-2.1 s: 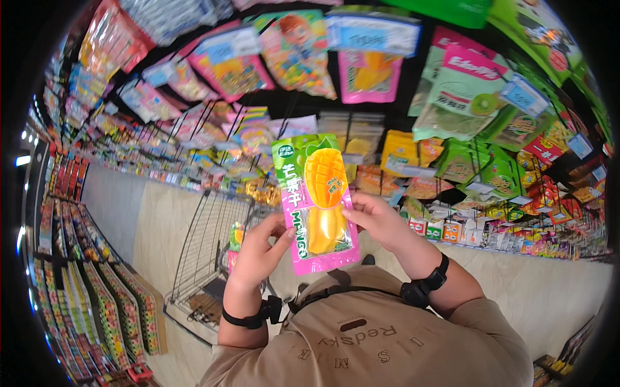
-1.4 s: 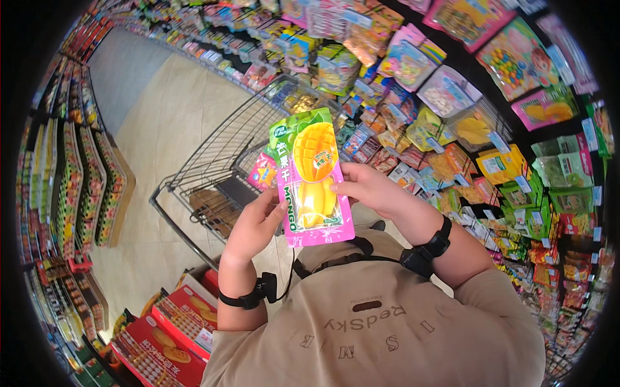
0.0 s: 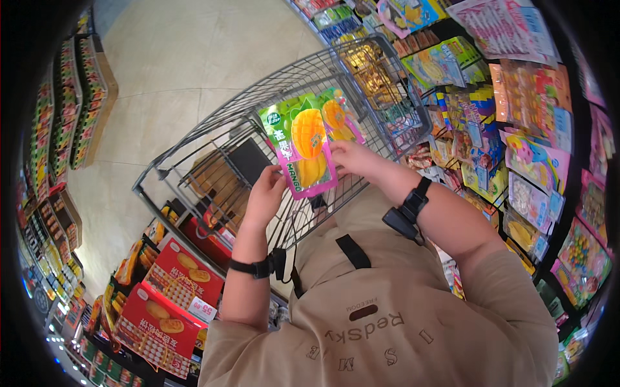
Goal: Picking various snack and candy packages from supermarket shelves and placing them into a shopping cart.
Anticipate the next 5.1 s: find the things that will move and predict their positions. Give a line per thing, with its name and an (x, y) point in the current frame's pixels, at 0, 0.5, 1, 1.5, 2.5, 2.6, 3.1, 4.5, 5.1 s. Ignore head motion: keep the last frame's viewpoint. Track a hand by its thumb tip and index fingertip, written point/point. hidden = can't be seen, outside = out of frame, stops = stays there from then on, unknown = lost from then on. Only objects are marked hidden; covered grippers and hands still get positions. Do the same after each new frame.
green and pink dried mango bag: (301, 145) (331, 129) (328, 127) (334, 121) stops
left hand: (283, 178)/(283, 169) (323, 153)/(322, 151) (322, 156)/(321, 155) (287, 163)/(288, 175) (256, 255)/(252, 270) (268, 246)/(262, 261) (343, 248)/(330, 258) (500, 305)/(501, 304) (535, 294)/(545, 290)
right hand: (330, 158)/(324, 153) (348, 137)/(349, 137) (349, 135)/(351, 134) (358, 130)/(356, 131) (419, 233)/(416, 226) (428, 249)/(426, 240) (443, 282)/(440, 275) (462, 328)/(466, 322) (509, 321)/(517, 316)

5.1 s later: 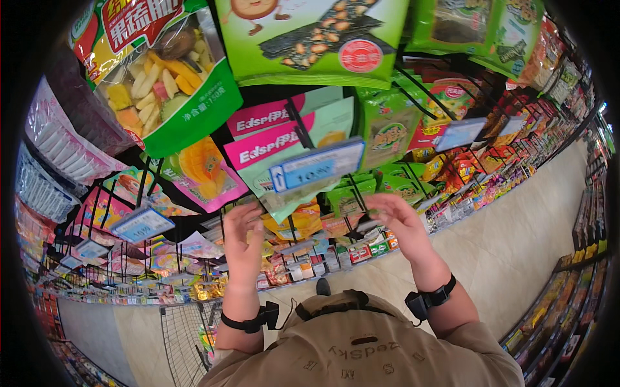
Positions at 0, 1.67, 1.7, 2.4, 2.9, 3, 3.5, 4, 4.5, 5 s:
mint green dried kiwi bag: (291, 164) (312, 220) (312, 221) (308, 244) (233, 367) (228, 380) outside outside (193, 351) (213, 322)
left hand: (261, 225)/(249, 207) (304, 291)/(289, 276) (304, 293)/(288, 277) (294, 314)/(286, 301) (242, 385)/(242, 384) outside outside outside (208, 366)/(209, 364) (229, 337)/(229, 334)
right hand: (380, 220)/(372, 200) (368, 251)/(370, 248) (370, 250)/(370, 249) (365, 254)/(353, 247) (270, 355)/(266, 351) (256, 366)/(254, 364) outside (202, 373)/(209, 375) (206, 338)/(206, 338) (222, 311)/(224, 304)

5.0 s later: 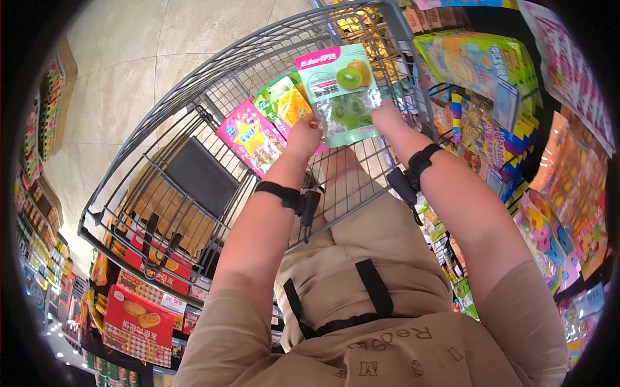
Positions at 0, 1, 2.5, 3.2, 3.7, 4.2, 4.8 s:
mint green dried kiwi bag: (341, 95) (344, 86) stops
left hand: (318, 132)/(318, 121) (339, 132)/(339, 128) (228, 278)/(232, 272) (376, 299)/(382, 294) (428, 316)/(432, 312) (442, 338)/(445, 336) (483, 340)/(492, 339)
right hand: (370, 110)/(377, 102) (359, 117)/(370, 107) (396, 307)/(394, 295) (405, 317)/(406, 309) (407, 325)/(410, 319) (415, 331)/(419, 327) (450, 342)/(456, 340)

